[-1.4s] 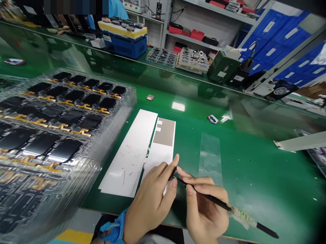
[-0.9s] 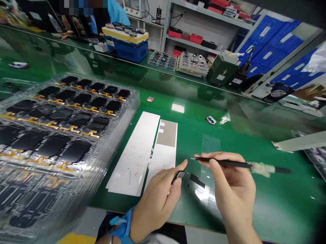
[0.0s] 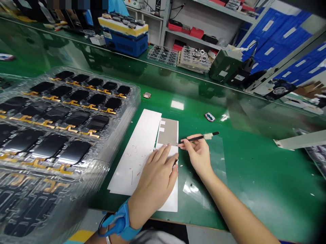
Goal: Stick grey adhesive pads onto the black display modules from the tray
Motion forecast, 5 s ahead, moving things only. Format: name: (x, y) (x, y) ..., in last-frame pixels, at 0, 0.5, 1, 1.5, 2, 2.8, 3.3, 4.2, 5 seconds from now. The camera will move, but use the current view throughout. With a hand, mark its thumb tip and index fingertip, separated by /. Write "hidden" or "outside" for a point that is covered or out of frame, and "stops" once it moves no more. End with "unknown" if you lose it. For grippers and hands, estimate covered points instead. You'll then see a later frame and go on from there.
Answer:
black tweezers with tape wrap: (198, 138) (214, 143) (220, 159) (215, 166) (214, 166) (214, 166) (218, 166) (198, 164) (218, 106)
black display module with orange flex cable: (175, 163) (177, 161) hidden hidden hidden hidden hidden hidden (211, 109)
small grey adhesive pad: (174, 143) (182, 144) (176, 160) (173, 167) (171, 168) (172, 167) (170, 168) (187, 178) (210, 109)
left hand: (175, 165)/(178, 154) (168, 156)/(174, 144) (175, 163)/(169, 160) (167, 160)/(172, 163) (164, 160)/(170, 163) (165, 160)/(169, 162) (170, 163)/(167, 166) (173, 166)/(172, 157) (177, 164)/(169, 150)
right hand: (184, 138)/(189, 138) (200, 142)/(204, 141) (199, 157)/(205, 156) (193, 164)/(199, 165) (192, 164)/(198, 165) (191, 164)/(197, 164) (196, 164)/(200, 165) (182, 162)/(179, 159) (212, 103)/(216, 101)

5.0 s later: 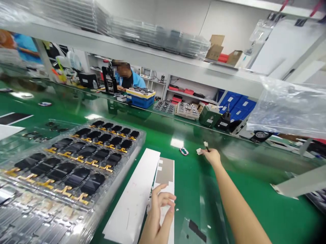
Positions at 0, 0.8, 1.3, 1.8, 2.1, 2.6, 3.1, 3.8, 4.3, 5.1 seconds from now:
black tweezers with tape wrap: (207, 148) (194, 182) (195, 197) (198, 223) (193, 231) (183, 229) (188, 209) (189, 205) (187, 212) (199, 179)
black display module with orange flex cable: (200, 151) (184, 145) stops
black display module with orange flex cable: (4, 195) outside outside (167, 208) (167, 207) (164, 208) (158, 202) (164, 210) (164, 210) (169, 205)
small grey adhesive pad: (200, 151) (184, 145) stops
left hand: (172, 203)/(166, 187) (18, 193)/(19, 188) outside/(32, 167) (172, 208)/(171, 209) (171, 204)/(171, 212) (167, 207)/(170, 210) (160, 199)/(162, 205) (167, 207)/(164, 213) (165, 205)/(165, 209) (168, 205)/(172, 205)
right hand: (202, 145)/(205, 143) (188, 178)/(188, 177) unknown

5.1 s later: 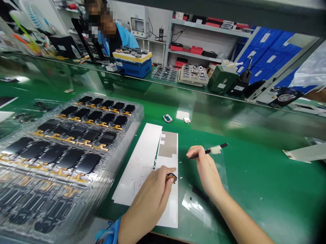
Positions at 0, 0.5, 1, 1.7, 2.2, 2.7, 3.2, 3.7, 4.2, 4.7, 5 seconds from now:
black tweezers with tape wrap: (205, 152) (192, 146) (191, 145) (188, 149) (194, 149) (221, 177) (221, 179) (219, 179) (226, 179) (228, 206) (222, 207)
black display module with orange flex cable: (171, 178) (169, 167) (168, 166) (171, 168) (173, 169) (176, 170) (176, 169) (176, 170) (172, 169) (186, 187) (184, 189)
small grey adhesive pad: (169, 160) (169, 160) (169, 160) (169, 160) (173, 155) (179, 166) (179, 167) (178, 170) (173, 168) hidden hidden
left hand: (171, 177)/(175, 177) (168, 169)/(175, 163) (167, 168)/(174, 162) (170, 170)/(178, 163) (172, 170)/(179, 162) (173, 159)/(174, 161) (172, 161)/(175, 164) (172, 160)/(175, 164) (177, 161)/(171, 163) (192, 185)/(190, 191) (192, 191)/(189, 195)
right hand: (200, 148)/(188, 156) (184, 142)/(182, 141) (182, 141)/(181, 139) (179, 148)/(180, 148) (186, 144)/(188, 146) (203, 170)/(207, 172) (203, 172)/(207, 175) (203, 172)/(205, 174) (209, 171)/(212, 173) (209, 201)/(210, 200) (204, 201)/(203, 202)

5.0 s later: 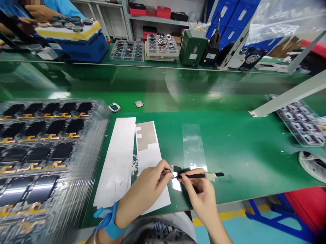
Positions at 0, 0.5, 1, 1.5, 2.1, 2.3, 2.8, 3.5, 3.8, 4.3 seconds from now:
black tweezers with tape wrap: (199, 176) (198, 176) (201, 176) (206, 179) (192, 171) (189, 160) (190, 159) (188, 167) (187, 166) (188, 164)
black display module with orange flex cable: (165, 174) (165, 174) (165, 175) (155, 169) (152, 168) (152, 164) (150, 163) (149, 157) stops
left hand: (171, 173)/(170, 176) (169, 173)/(170, 177) (169, 173)/(171, 176) (163, 165)/(172, 160) (159, 165)/(169, 153) (156, 163)/(164, 151) (155, 161)/(161, 150) (150, 159)/(155, 140) stops
right hand: (184, 176)/(184, 177) (184, 176)/(183, 178) (186, 175)/(187, 175) (181, 173)/(184, 176) (168, 167)/(169, 169) (170, 160)/(173, 160) (172, 158)/(174, 158) (167, 163)/(169, 164) (166, 162)/(167, 163) (167, 161)/(169, 161)

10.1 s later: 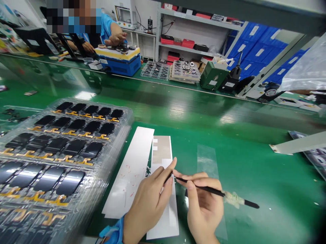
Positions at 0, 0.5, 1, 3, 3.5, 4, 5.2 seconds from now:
black tweezers with tape wrap: (215, 191) (214, 200) (213, 198) (201, 139) (194, 154) (198, 152) (174, 205)
black display module with orange flex cable: (169, 176) (167, 178) (167, 179) (185, 134) stops
black display module with orange flex cable: hidden hidden hidden hidden outside hidden (153, 200)
left hand: (170, 179)/(176, 157) (167, 178)/(176, 157) (170, 179)/(178, 159) (147, 241)/(154, 224) outside unknown
right hand: (190, 183)/(194, 185) (187, 187)/(189, 190) (187, 186)/(189, 189) (197, 138)/(198, 138) (189, 152)/(189, 149) (194, 149)/(193, 147) (165, 189)/(161, 189)

